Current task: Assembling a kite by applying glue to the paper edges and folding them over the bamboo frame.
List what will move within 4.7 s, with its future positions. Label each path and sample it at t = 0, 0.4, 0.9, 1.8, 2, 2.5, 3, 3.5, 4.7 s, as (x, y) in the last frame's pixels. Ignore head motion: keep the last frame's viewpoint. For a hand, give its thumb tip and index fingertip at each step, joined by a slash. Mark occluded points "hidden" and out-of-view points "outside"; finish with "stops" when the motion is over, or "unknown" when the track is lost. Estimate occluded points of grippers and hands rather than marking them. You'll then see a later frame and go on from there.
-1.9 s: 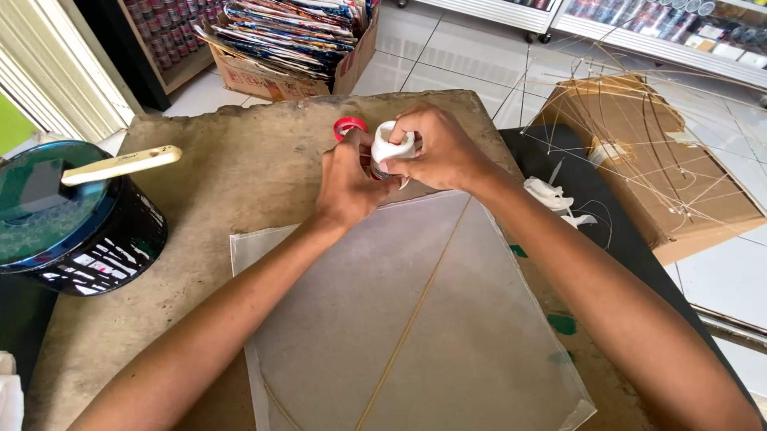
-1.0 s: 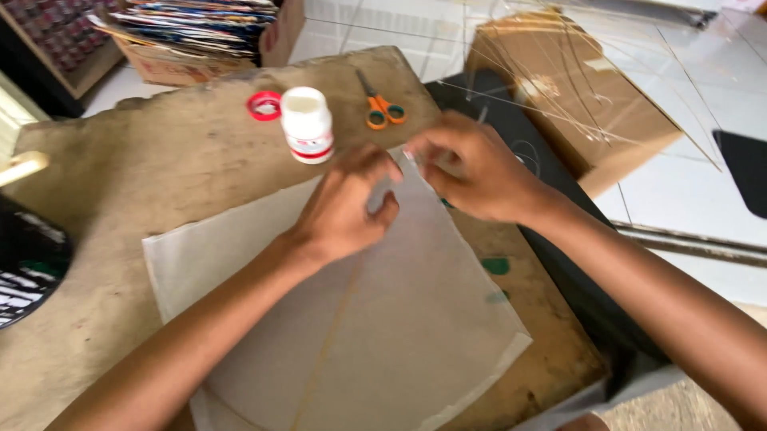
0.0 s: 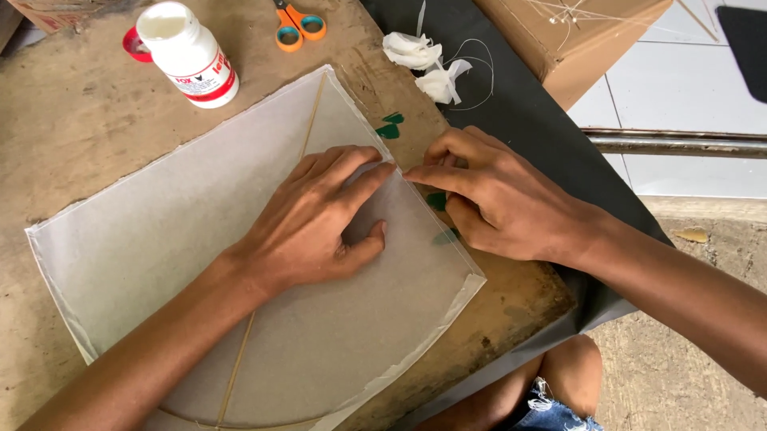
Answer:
white paper kite with bamboo frame: (258, 293) (259, 293) (259, 295) (254, 298) (255, 297) (254, 298) (255, 297) (259, 300) (245, 282)
white glue bottle with red label: (189, 57) (189, 57) (189, 57) (189, 57) (189, 57) (189, 57) (189, 57) (189, 57) (166, 45)
left hand: (375, 225)/(388, 167) (377, 229)/(390, 171) (379, 228)/(392, 174) (376, 227)/(388, 174) (378, 228)/(388, 174) (376, 228)/(388, 173) (377, 226)/(381, 164) (379, 228)/(385, 162) (201, 81)/(111, 19)
right hand: (462, 196)/(410, 182) (458, 198)/(408, 181) (459, 201)/(409, 186) (472, 207)/(417, 193) (463, 203)/(408, 187) (472, 208)/(428, 214) (455, 199)/(404, 178) (481, 184)/(430, 181) (179, 75)/(168, 29)

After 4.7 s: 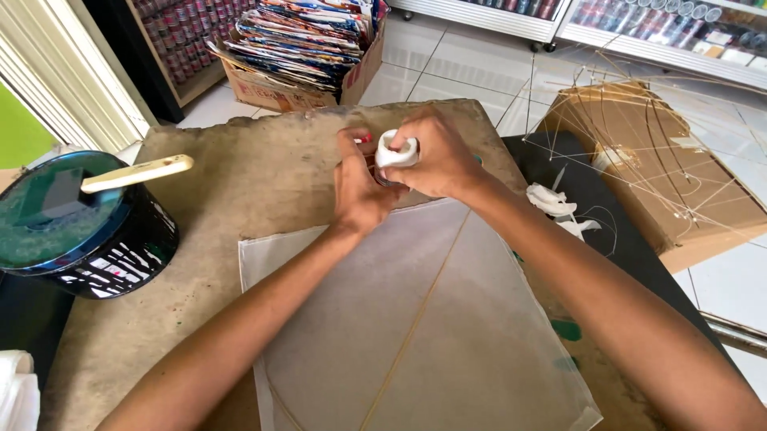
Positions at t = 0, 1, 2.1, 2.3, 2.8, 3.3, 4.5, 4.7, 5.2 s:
white paper kite with bamboo frame: (405, 341) (405, 341) (405, 362) (413, 364) (411, 362) (408, 359) (404, 365) (403, 365) (396, 367)
white glue bottle with red label: (393, 159) (395, 165) (391, 177) stops
left hand: (402, 185)/(365, 136) (411, 192)/(378, 134) (519, 359)/(543, 325) (520, 360)/(542, 326) (522, 362)/(543, 325) (523, 361)/(542, 324) (523, 364)/(542, 326) (525, 365)/(544, 328) (526, 370)/(545, 329)
right hand: (389, 177)/(395, 149) (426, 190)/(434, 152) (620, 385)/(567, 346) (615, 380)/(564, 345) (615, 381)/(560, 340) (621, 388)/(573, 357) (640, 422)/(585, 397) outside/(593, 410) (643, 427)/(584, 409)

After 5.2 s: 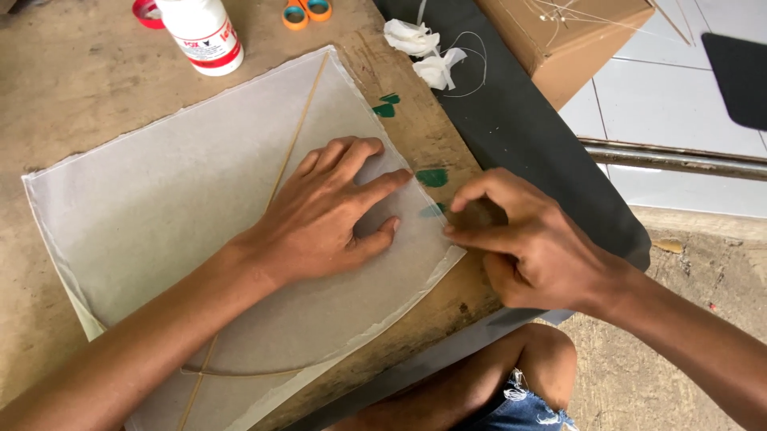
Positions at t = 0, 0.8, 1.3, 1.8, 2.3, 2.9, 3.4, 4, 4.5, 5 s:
white paper kite with bamboo frame: (248, 257) (256, 264) (235, 246) (235, 246) (235, 246) (235, 246) (235, 246) (229, 267) (227, 262) (228, 260)
white glue bottle with red label: (204, 32) (204, 32) (204, 32) (180, 2) (178, 3) (190, 35) stops
left hand: (390, 222)/(405, 174) (389, 220)/(407, 170) (215, 54)/outside (213, 49)/outside (204, 45)/outside (256, 89)/(223, 35) (376, 210)/(389, 190) (381, 230)/(409, 205) (374, 232)/(413, 209) (372, 235)/(412, 209)
right hand: (501, 242)/(446, 242) (474, 170)/(440, 144) (238, 19)/outside (174, 35)/outside (179, 35)/outside (287, 86)/(252, 23) (447, 217)/(415, 176) (487, 226)/(434, 227) stops

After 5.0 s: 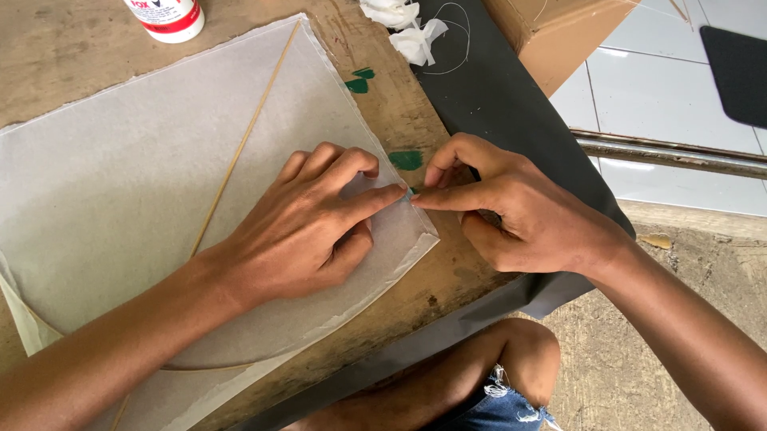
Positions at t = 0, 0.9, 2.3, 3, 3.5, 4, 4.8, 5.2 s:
white paper kite with bamboo frame: (198, 243) (198, 242) (200, 241) (203, 244) (213, 236) (189, 226) stops
white glue bottle with red label: (167, 13) (167, 13) (167, 13) (167, 13) (167, 13) (167, 13) outside outside
left hand: (352, 221)/(395, 196) (352, 219)/(396, 195) (353, 221)/(394, 196) (357, 223)/(395, 196) (353, 217)/(390, 193) (170, 29)/outside outside outside
right hand: (476, 219)/(413, 214) (489, 220)/(434, 237) (489, 228)/(418, 235) (488, 224)/(436, 240) (469, 185)/(428, 172) outside outside outside

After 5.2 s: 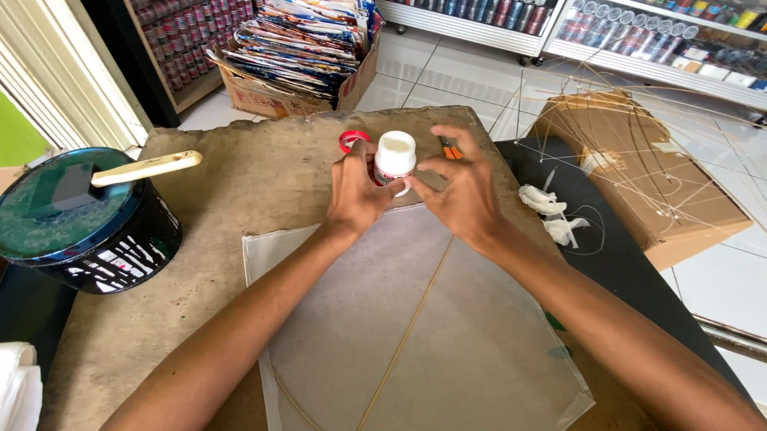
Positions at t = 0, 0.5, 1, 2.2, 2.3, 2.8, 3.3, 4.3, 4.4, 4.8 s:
white paper kite with bamboo frame: (401, 341) (401, 341) (402, 353) (365, 389) (359, 392) (436, 385) (415, 379) (416, 373) (413, 371) (421, 372)
left hand: (406, 185)/(380, 154) (408, 226)/(411, 212) (416, 215)/(427, 201) (323, 229)/(331, 215) (309, 234)/(320, 220) (327, 272)/(306, 247) (307, 210)/(323, 196) (267, 269)/(273, 264) (268, 274)/(274, 268) (257, 271)/(256, 274)
right hand: (410, 175)/(417, 161) (492, 213)/(476, 182) (469, 202)/(445, 170) (433, 257)/(423, 180) (429, 268)/(416, 185) (432, 246)/(408, 173) (408, 248)/(371, 181) (303, 271)/(279, 212) (297, 284)/(272, 219) (305, 271)/(277, 223)

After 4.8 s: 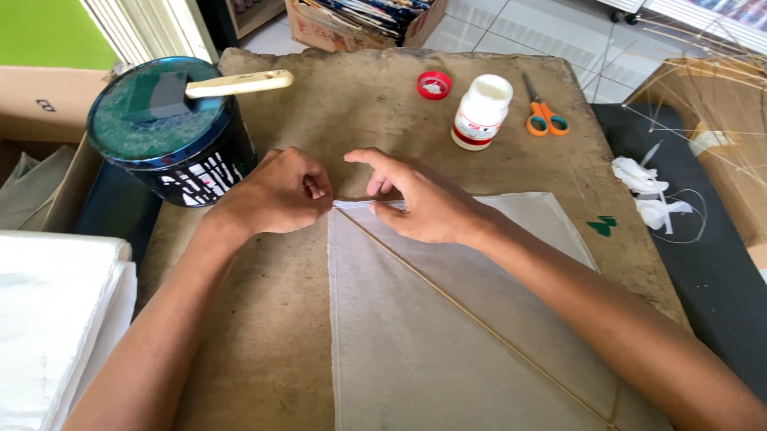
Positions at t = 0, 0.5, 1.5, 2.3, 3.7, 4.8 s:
white paper kite with bamboo frame: (491, 332) (492, 327) (491, 313) stops
left hand: (326, 205)/(324, 207) (342, 186)/(342, 195) (351, 181)/(361, 171) (351, 177)/(357, 169) (348, 181)/(358, 178) (338, 184)/(356, 192)
right hand: (376, 211)/(352, 156) (398, 195)/(375, 139) (397, 200)/(375, 135) (383, 177)/(358, 130) (375, 189)/(352, 138) (381, 190)/(356, 135)

